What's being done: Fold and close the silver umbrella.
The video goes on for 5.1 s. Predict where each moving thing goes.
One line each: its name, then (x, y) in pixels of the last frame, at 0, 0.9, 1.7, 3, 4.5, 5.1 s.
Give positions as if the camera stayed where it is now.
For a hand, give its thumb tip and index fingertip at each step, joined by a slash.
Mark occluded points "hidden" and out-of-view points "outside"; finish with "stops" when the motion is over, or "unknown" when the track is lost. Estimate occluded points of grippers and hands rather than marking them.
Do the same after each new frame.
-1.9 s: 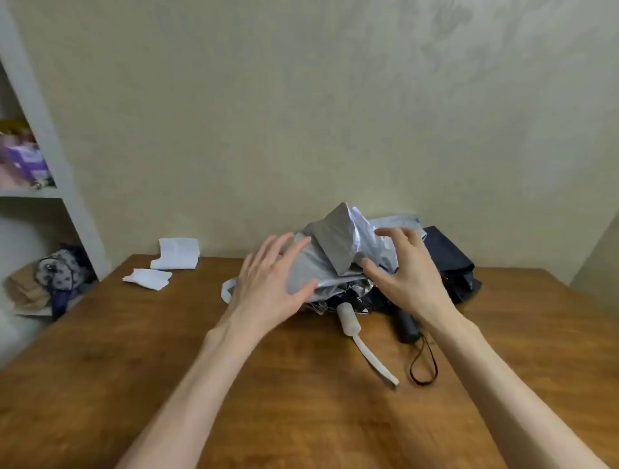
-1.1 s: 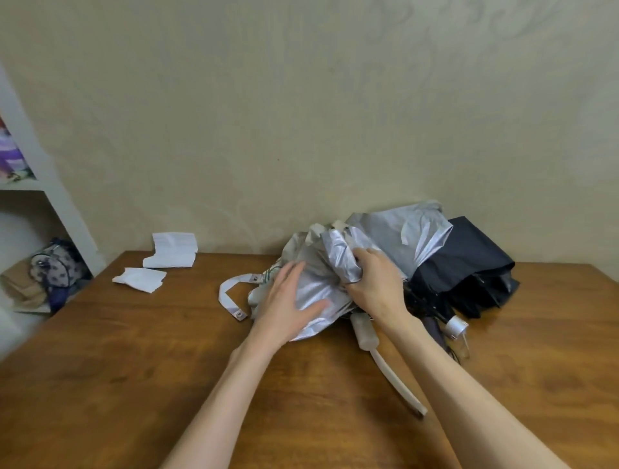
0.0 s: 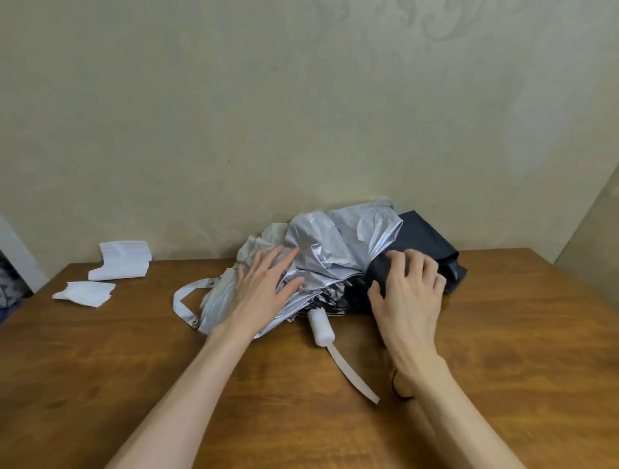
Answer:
silver folding umbrella: (327, 247) (341, 256) (281, 238) (301, 256) (298, 270) (305, 257)
left hand: (305, 275)/(296, 243) (334, 293)/(311, 239) (257, 220)/(187, 212) (312, 252)/(279, 221) (299, 277)/(290, 256) (314, 243)/(286, 241)
right hand: (389, 284)/(398, 267) (366, 305)/(371, 320) (327, 329)/(338, 350) (308, 240)/(293, 245) (308, 277)/(338, 242) (314, 267)/(308, 260)

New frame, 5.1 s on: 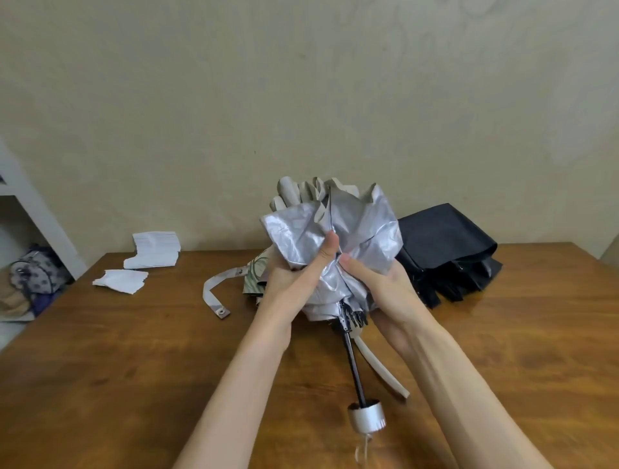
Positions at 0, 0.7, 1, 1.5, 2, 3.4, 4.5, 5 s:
silver folding umbrella: (335, 247) (299, 249) (299, 245) (298, 244) (304, 249) (308, 253) (288, 239) (285, 236)
left hand: (344, 232)/(313, 231) (313, 248)/(302, 249) (333, 243)/(319, 251) (333, 252)/(307, 247) (345, 268)/(316, 256) (327, 256)/(308, 256) (315, 241)/(304, 242) (309, 240)/(298, 242)
right hand: (342, 257)/(336, 251) (353, 266)/(347, 267) (331, 286)/(328, 286) (325, 311)/(333, 273) (337, 280)/(331, 270) (368, 296)/(360, 303) (330, 323)/(347, 295) (324, 338)/(337, 292)

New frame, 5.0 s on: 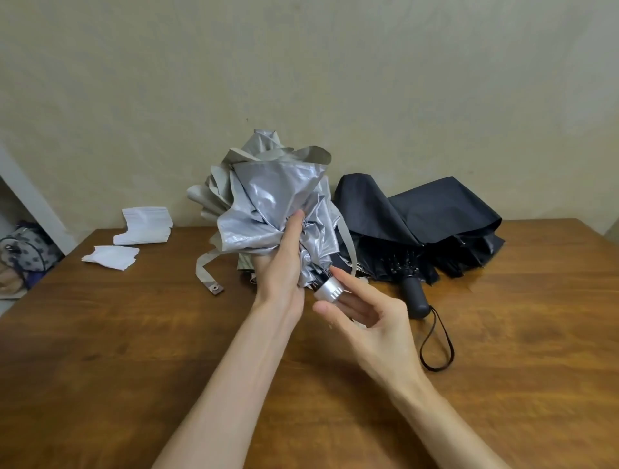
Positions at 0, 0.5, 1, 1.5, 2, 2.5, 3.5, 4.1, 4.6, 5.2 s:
silver folding umbrella: (279, 208) (286, 227) (282, 238) (281, 234) (290, 225) (302, 224) (267, 222) (288, 216) (328, 244) (326, 265)
left hand: (304, 213)/(294, 216) (313, 236)/(305, 236) (302, 244)/(301, 245) (300, 240)/(291, 238) (307, 232)/(305, 230) (320, 234)/(314, 234) (292, 222)/(289, 229) (307, 221)/(304, 232) (331, 262)/(320, 245) (312, 268)/(296, 252)
right hand: (319, 314)/(334, 266) (316, 339)/(325, 297) (323, 341)/(329, 307) (331, 328)/(338, 297) (331, 321)/(338, 295) (384, 264)/(354, 251) (310, 302)/(323, 292) (309, 323)/(322, 283) (332, 277)/(330, 262) (356, 276)/(358, 268)

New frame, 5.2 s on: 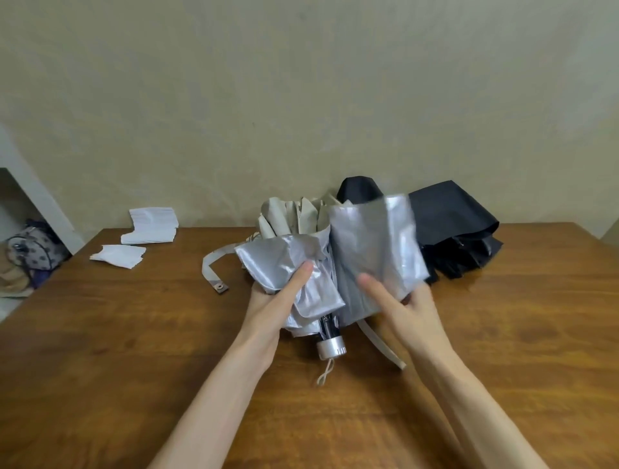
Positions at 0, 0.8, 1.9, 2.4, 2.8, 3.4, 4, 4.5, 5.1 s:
silver folding umbrella: (329, 263) (314, 266) (340, 238) (310, 246) (306, 256) (308, 265) (306, 250) (288, 246) (298, 245)
left hand: (315, 266)/(300, 250) (311, 266)/(301, 249) (353, 279)/(333, 271) (324, 283)/(327, 283) (310, 281)/(330, 299) (353, 308)/(335, 322) (288, 276)/(314, 290) (285, 274)/(293, 282) (287, 276)/(292, 268)
right hand: (358, 274)/(359, 267) (352, 275)/(354, 246) (343, 246)/(365, 226) (359, 248)/(347, 232) (340, 253)/(374, 207) (281, 208)/(289, 203) (390, 244)/(386, 247) (397, 249)/(391, 223) (415, 241)/(414, 243)

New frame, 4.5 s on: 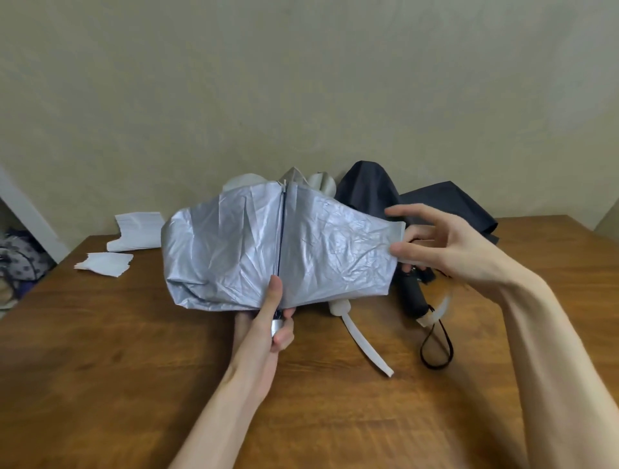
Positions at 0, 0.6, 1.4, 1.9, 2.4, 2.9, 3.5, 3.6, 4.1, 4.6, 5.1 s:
silver folding umbrella: (279, 250) (289, 248) (277, 247) (268, 245) (266, 253) (272, 252) (286, 242) (283, 242) (276, 248) (288, 250) (277, 249)
left hand: (276, 279)/(286, 286) (279, 280)/(284, 272) (274, 281)/(271, 280) (261, 277)/(271, 281) (330, 295)/(311, 302) (300, 282)/(309, 274) (268, 274)/(308, 284) (263, 273)/(303, 282) (257, 272)/(293, 284) (272, 278)/(301, 286) (264, 276)/(295, 282)
right hand: (391, 248)/(384, 222) (409, 240)/(408, 242) (376, 257)/(380, 261) (369, 241)/(360, 243) (250, 238)/(253, 254) (307, 239)/(281, 229) (360, 232)/(374, 183) (358, 238)/(374, 187) (368, 229)/(363, 233) (383, 211)/(385, 219) (364, 260)/(375, 248)

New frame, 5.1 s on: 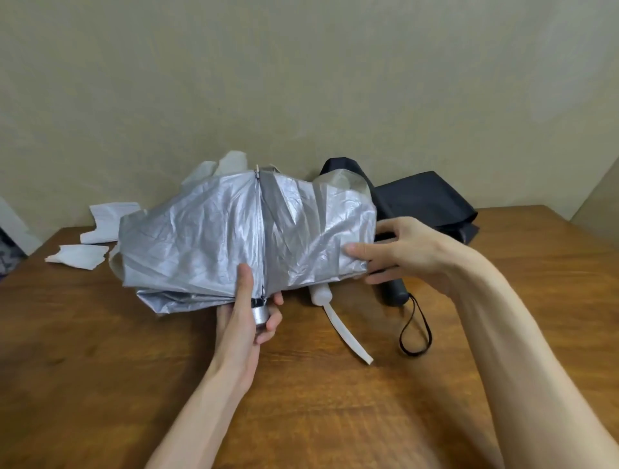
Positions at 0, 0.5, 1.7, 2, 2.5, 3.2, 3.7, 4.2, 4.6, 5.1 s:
silver folding umbrella: (255, 238) (247, 240) (222, 235) (229, 237) (237, 236) (234, 238) (241, 237) (247, 239) stops
left hand: (241, 266)/(275, 273) (239, 266)/(241, 260) (223, 261)/(216, 255) (230, 262)/(219, 253) (236, 266)/(229, 256) (235, 264)/(225, 255) (242, 265)/(234, 253) (267, 269)/(243, 247) (268, 273)/(261, 260) (271, 273)/(257, 253)
right hand: (343, 248)/(356, 237) (352, 251)/(359, 252) (335, 234)/(343, 227) (343, 241)/(349, 229) (346, 252)/(353, 233) (347, 258)/(363, 243) (357, 248)/(357, 234) (365, 246)/(369, 242) (366, 247)/(364, 238) (358, 249)/(355, 229)

